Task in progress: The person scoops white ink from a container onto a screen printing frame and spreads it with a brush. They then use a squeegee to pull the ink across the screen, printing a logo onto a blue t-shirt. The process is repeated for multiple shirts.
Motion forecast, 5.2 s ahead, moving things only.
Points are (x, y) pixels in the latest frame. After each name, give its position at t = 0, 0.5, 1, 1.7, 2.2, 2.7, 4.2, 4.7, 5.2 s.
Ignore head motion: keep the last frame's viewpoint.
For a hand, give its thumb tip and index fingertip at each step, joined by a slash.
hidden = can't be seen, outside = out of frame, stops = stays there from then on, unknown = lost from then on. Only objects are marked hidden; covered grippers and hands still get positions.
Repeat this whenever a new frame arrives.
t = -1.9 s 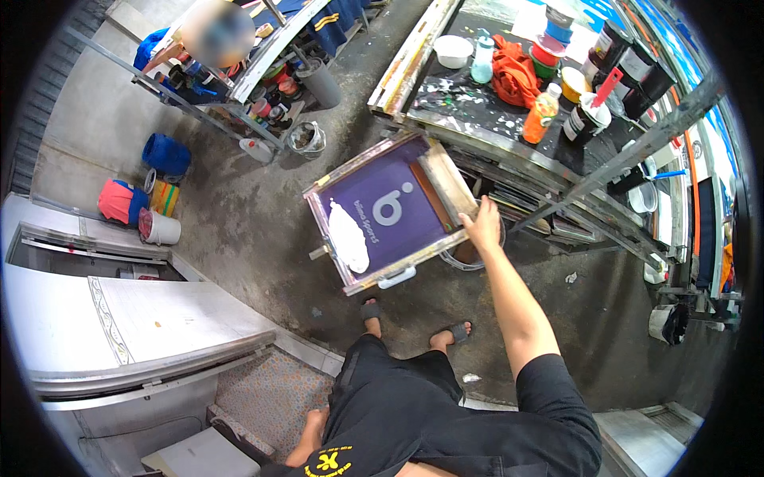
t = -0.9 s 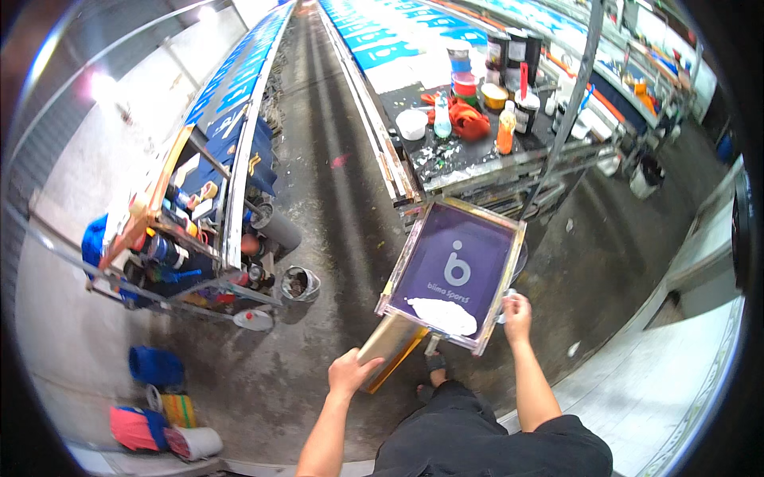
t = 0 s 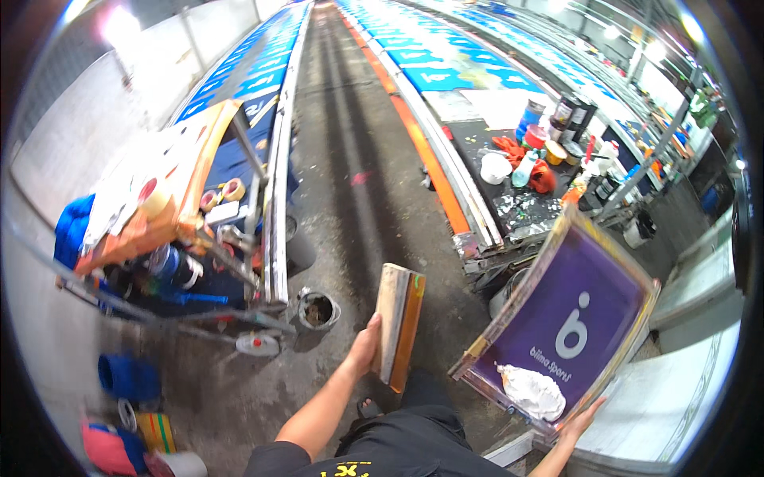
purple screen printing frame: (563, 328) (426, 173) (382, 103) (472, 121) (447, 102) (444, 102) (436, 80) stops
wooden squeegee with orange blade: (399, 326) (339, 199) (321, 117) (420, 70) (417, 66) (414, 67) (408, 77) (423, 79) (412, 80)
left hand: (374, 313)/(393, 326) (325, 189)/(342, 214) (311, 112)/(326, 122) (414, 60)/(425, 72) (415, 59)/(420, 70) (413, 60)/(416, 68) (402, 75)/(410, 74) (416, 73)/(419, 76) (403, 78)/(409, 77)
right hand: (605, 398)/(590, 392) (511, 196)/(498, 207) (441, 91)/(441, 89) (495, 119)/(498, 122) (464, 101)/(466, 103) (458, 101)/(461, 104) (412, 82)/(413, 79) (423, 82)/(428, 86) (412, 85)/(416, 82)

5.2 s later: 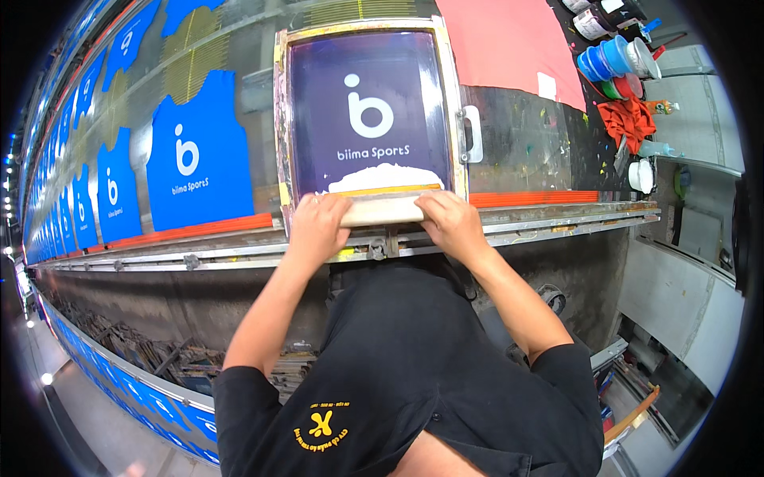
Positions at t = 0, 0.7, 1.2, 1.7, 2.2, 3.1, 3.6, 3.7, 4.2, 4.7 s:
wooden squeegee with orange blade: (382, 207) (369, 123) (378, 63) (370, 146) (369, 123) (366, 53) (372, 168) (374, 186) (379, 221) (374, 52)
left hand: (344, 227)/(349, 208) (341, 140)/(327, 129) (343, 68)/(352, 63) (353, 159)/(370, 137) (347, 132)/(363, 118) (338, 66)/(324, 60) (337, 176)/(336, 167) (337, 194)/(337, 180) (325, 245)/(336, 214) (342, 64)/(331, 59)
right hand: (424, 218)/(420, 204) (471, 106)/(472, 107) (472, 112)/(472, 114) (467, 109)/(467, 108) (467, 111)/(465, 108) (396, 60)/(409, 54) (420, 176)/(415, 160) (422, 192)/(414, 175) (437, 228)/(426, 210) (404, 56)/(418, 50)

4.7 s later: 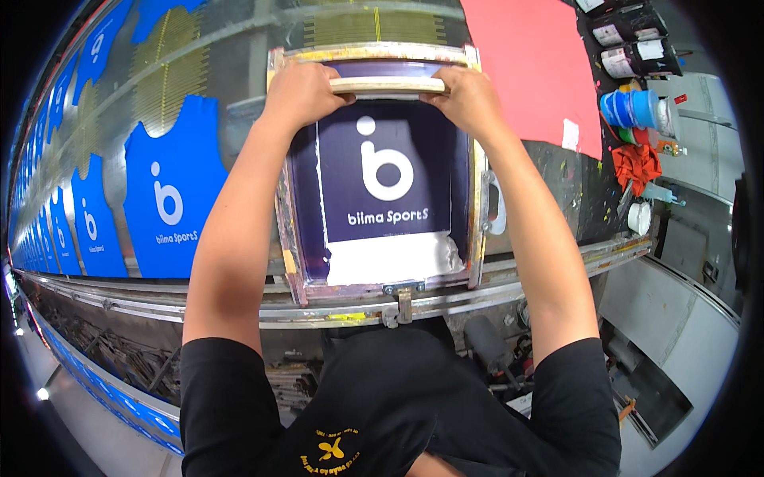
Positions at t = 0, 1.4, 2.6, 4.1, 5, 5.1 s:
purple screen printing frame: (382, 174) (382, 174) (396, 168) (237, 168) (218, 188) (224, 186)
wooden squeegee with orange blade: (387, 87) (399, 251) (416, 92) (251, 255) (202, 120) (207, 114)
left hand: (346, 100)/(333, 90) (360, 259)/(358, 245) (387, 105)/(379, 89) (222, 277)/(230, 257) (184, 133)/(190, 121) (189, 131)/(193, 120)
right hand: (423, 95)/(440, 89) (452, 250)/(446, 241) (503, 166)/(502, 164) (321, 172)/(329, 163) (293, 183)/(309, 169) (294, 185)/(313, 179)

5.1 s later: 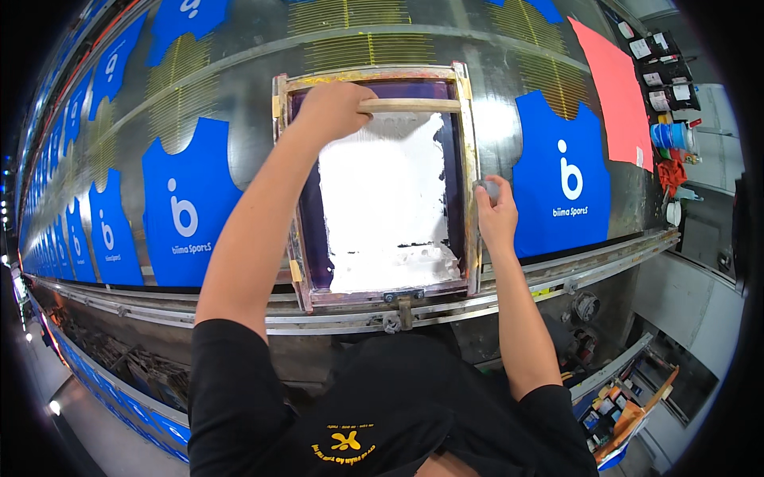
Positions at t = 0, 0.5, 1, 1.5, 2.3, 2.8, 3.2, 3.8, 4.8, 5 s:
purple screen printing frame: (380, 186) (392, 185) (392, 185) (392, 185) (392, 185) (392, 185) (392, 185) (392, 185) (406, 176) (405, 177)
wooden squeegee with orange blade: (394, 106) (389, 114) (395, 261) (397, 238) (406, 261) (401, 103) (413, 256) (422, 247) (417, 161) (416, 261)
left hand: (368, 119)/(369, 109) (360, 131)/(341, 121) (357, 272)/(359, 256) (351, 256)/(356, 232) (367, 274)/(373, 252) (375, 116)/(356, 110) (374, 266)/(377, 244) (410, 269)/(382, 253) (390, 176)/(398, 158) (388, 282)/(409, 260)
right hand: (477, 189)/(485, 185) (420, 125)/(433, 119) (437, 272)/(434, 255) (449, 244)/(449, 237) (453, 263)/(447, 252) (436, 110)/(448, 104) (459, 253)/(454, 243) (447, 257)/(464, 244) (507, 164)/(506, 163) (508, 160)/(506, 157)

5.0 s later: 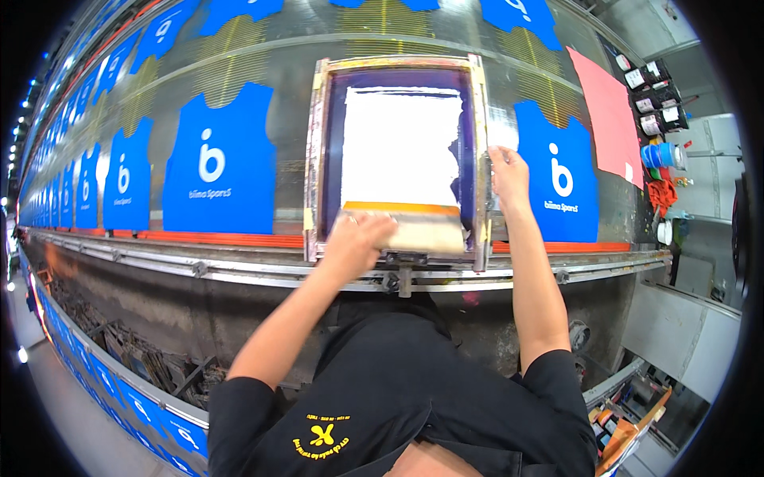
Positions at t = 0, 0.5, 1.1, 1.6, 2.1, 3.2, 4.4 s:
purple screen printing frame: (399, 161) (289, 155) (232, 160) (232, 168) stops
wooden squeegee with orange blade: (400, 229) (281, 230) (219, 225) (225, 142) (236, 107) (207, 257) (213, 186)
left hand: (372, 248)/(394, 226) (256, 246)/(270, 226) (194, 237)/(202, 219) (203, 154)/(209, 145) (211, 121)/(206, 118) (183, 268)/(187, 244) (193, 191)/(195, 180)
right hand: (491, 149)/(491, 150) (372, 147)/(374, 147) (280, 156)/(288, 152) (292, 158)/(302, 154) (239, 107)/(254, 88) (236, 275)/(225, 254) (242, 191)/(236, 177)

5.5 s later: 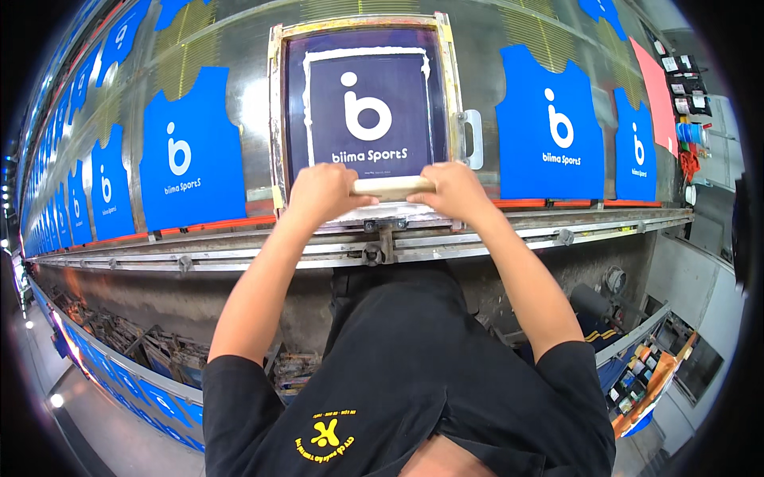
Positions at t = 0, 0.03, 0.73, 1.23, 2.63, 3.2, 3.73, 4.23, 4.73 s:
purple screen printing frame: (366, 123) (366, 123) (373, 126) (372, 117) (193, 145) (204, 153) (186, 151) stops
wooden squeegee with orange blade: (389, 187) (389, 185) (378, 47) (373, 171) (186, 215) (189, 96) (187, 92) (190, 207) (180, 222)
left hand: (370, 201)/(347, 189) (371, 202)/(345, 188) (354, 59)/(346, 50) (348, 185)/(357, 162) (162, 229)/(167, 211) (172, 113)/(175, 102) (173, 109)/(169, 107) (175, 218)/(173, 201) (162, 235)/(163, 213)
right hand: (415, 201)/(429, 189) (412, 200)/(429, 187) (470, 114)/(470, 117) (473, 94)/(472, 98) (232, 137)/(243, 126) (252, 138)/(265, 131) (205, 93)/(211, 80) (215, 211)/(206, 194) (210, 227)/(199, 210)

